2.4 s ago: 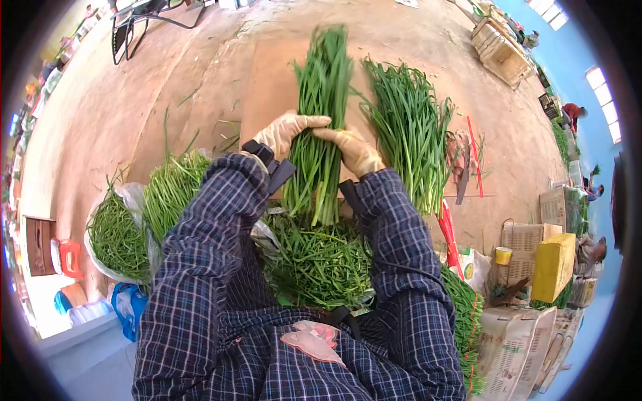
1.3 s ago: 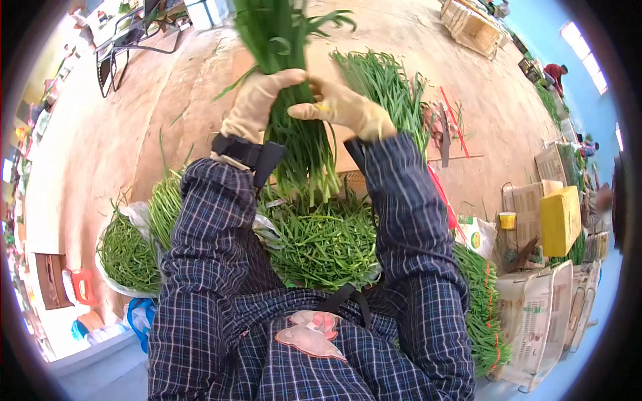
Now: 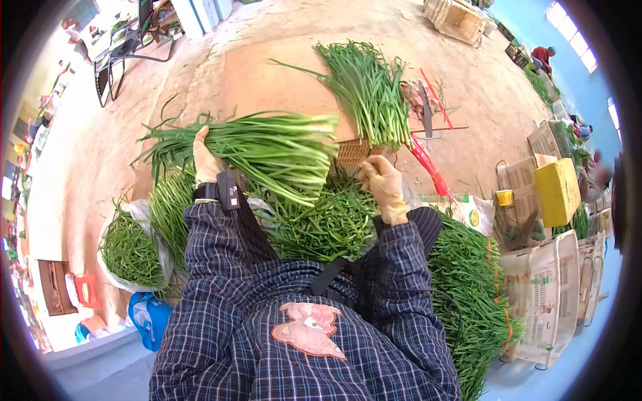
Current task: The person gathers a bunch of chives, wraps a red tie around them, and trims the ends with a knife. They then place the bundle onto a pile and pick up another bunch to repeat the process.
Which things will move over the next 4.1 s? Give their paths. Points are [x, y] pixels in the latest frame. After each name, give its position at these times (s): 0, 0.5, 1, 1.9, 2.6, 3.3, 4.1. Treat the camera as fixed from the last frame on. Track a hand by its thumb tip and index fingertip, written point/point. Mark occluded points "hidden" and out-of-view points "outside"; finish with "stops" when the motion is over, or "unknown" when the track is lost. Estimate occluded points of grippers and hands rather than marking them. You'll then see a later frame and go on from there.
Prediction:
bunch of green chives: [246, 145] [249, 145] [247, 135] [247, 121] [233, 113] [240, 119] [243, 127]
left hand: [206, 127]/[220, 124] [208, 129]/[222, 126] [201, 135]/[214, 130] [217, 137]/[207, 120] [184, 120]/[199, 112] [191, 122]/[207, 112] [186, 116]/[199, 112]
right hand: [363, 166]/[361, 163] [317, 150]/[318, 138] [360, 169]/[356, 163] [310, 179]/[301, 189] [373, 219]/[379, 215] [311, 169]/[299, 147] [310, 170]/[298, 154]

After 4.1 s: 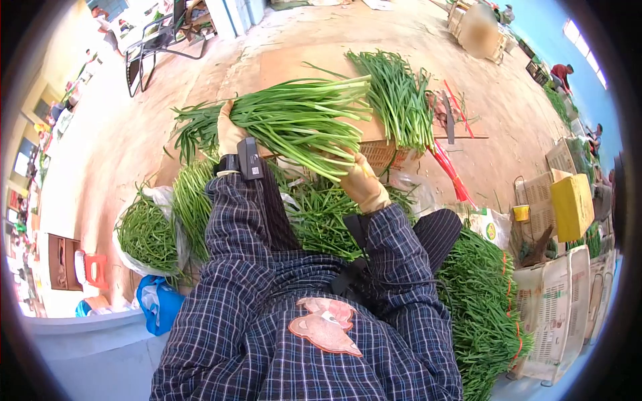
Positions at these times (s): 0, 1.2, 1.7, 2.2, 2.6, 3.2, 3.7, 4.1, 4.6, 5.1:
bunch of green chives: [279, 118] [318, 106] [298, 97] [291, 109] stops
left hand: [226, 101]/[239, 100] [289, 105]/[270, 94] [303, 114]/[296, 109] [288, 125]/[279, 122] [284, 144]/[270, 128] [295, 141]/[270, 120] [299, 140]/[270, 119] [306, 126]/[266, 117] [299, 136]/[270, 120] [295, 135]/[271, 117]
right hand: [343, 158]/[332, 143] [341, 141]/[358, 134] [310, 152]/[307, 130] [321, 147]/[336, 121] [341, 142]/[348, 131] [319, 147]/[324, 146] [353, 177]/[346, 173] [347, 168]/[355, 160] [315, 170]/[317, 160] [345, 196]/[352, 177]

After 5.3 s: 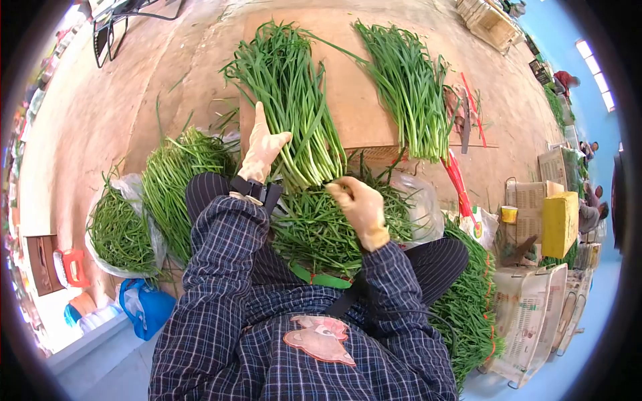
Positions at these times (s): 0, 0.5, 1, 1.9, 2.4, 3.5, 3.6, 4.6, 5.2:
left hand: [291, 136]/[261, 108] [303, 143]/[263, 101] [308, 135]/[266, 99] [332, 131]/[340, 115] [325, 131]/[334, 109] [322, 132]/[332, 116] [322, 131]/[332, 114] [269, 129]/[244, 130] [290, 113]/[289, 119]
right hand: [330, 187]/[339, 185] [342, 209]/[340, 202] [339, 163]/[345, 164] [345, 231]/[342, 232] [334, 151]/[332, 147] [364, 215]/[360, 216] [361, 245]/[359, 242] [367, 105]/[364, 104] [303, 112]/[319, 125]

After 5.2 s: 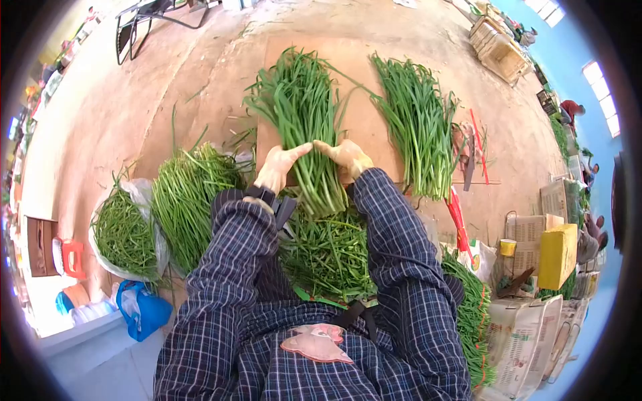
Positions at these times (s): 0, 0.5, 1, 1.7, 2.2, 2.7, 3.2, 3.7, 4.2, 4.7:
bunch of green chives: [304, 130] [336, 85] [387, 62] [423, 128] [434, 132] [429, 124] stops
left hand: [306, 145]/[304, 150] [339, 103]/[338, 93] [394, 98]/[384, 83] [431, 138]/[412, 126] [438, 142]/[408, 130] [450, 160]/[450, 146] stops
right hand: [317, 144]/[331, 156] [328, 114]/[329, 91] [371, 109]/[390, 70] [435, 143]/[449, 135] [475, 169]/[475, 159] [426, 197]/[432, 198] [436, 201]/[438, 203] [435, 202]/[436, 205] [432, 191]/[435, 197] [427, 216]/[427, 213]

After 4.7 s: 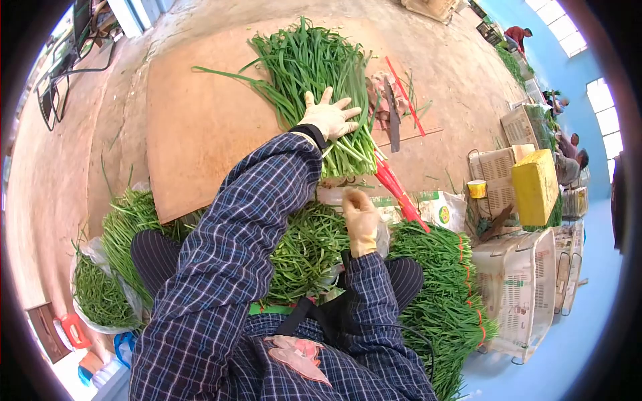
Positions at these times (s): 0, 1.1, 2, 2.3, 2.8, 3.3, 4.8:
bunch of green chives: [319, 90] [320, 91] [295, 114] [291, 115] [291, 115] [288, 117] [289, 127]
red tie strip: [405, 95] [405, 95] [405, 95] [404, 94] [436, 100] [315, 82] [299, 264]
right hand: [346, 197]/[348, 192] [362, 105]/[371, 104] [413, 120]/[412, 117] [415, 122]/[418, 125] [433, 120]/[425, 119] [320, 133]/[314, 132] [340, 260]/[338, 257]

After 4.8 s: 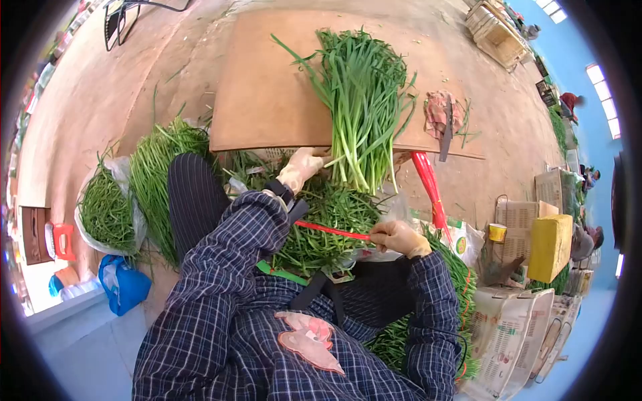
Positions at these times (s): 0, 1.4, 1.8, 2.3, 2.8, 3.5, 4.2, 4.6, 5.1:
red tie strip: [333, 231] [329, 204] [329, 182] [320, 145] [318, 109] [348, 116] [371, 123] [385, 136] [387, 136]
left hand: [332, 157]/[332, 154] [322, 207]/[318, 217] [302, 163]/[309, 171] [313, 136]/[313, 145] [331, 113]/[341, 120] [356, 119]/[347, 115] [368, 131]/[364, 125] stops
right hand: [372, 238]/[370, 236] [377, 218]/[373, 224] [377, 199]/[377, 206] [394, 152]/[389, 156] [374, 141]/[369, 137] [383, 127]/[384, 130] [373, 124]/[372, 127] [403, 142]/[399, 144] [380, 149]/[380, 149]

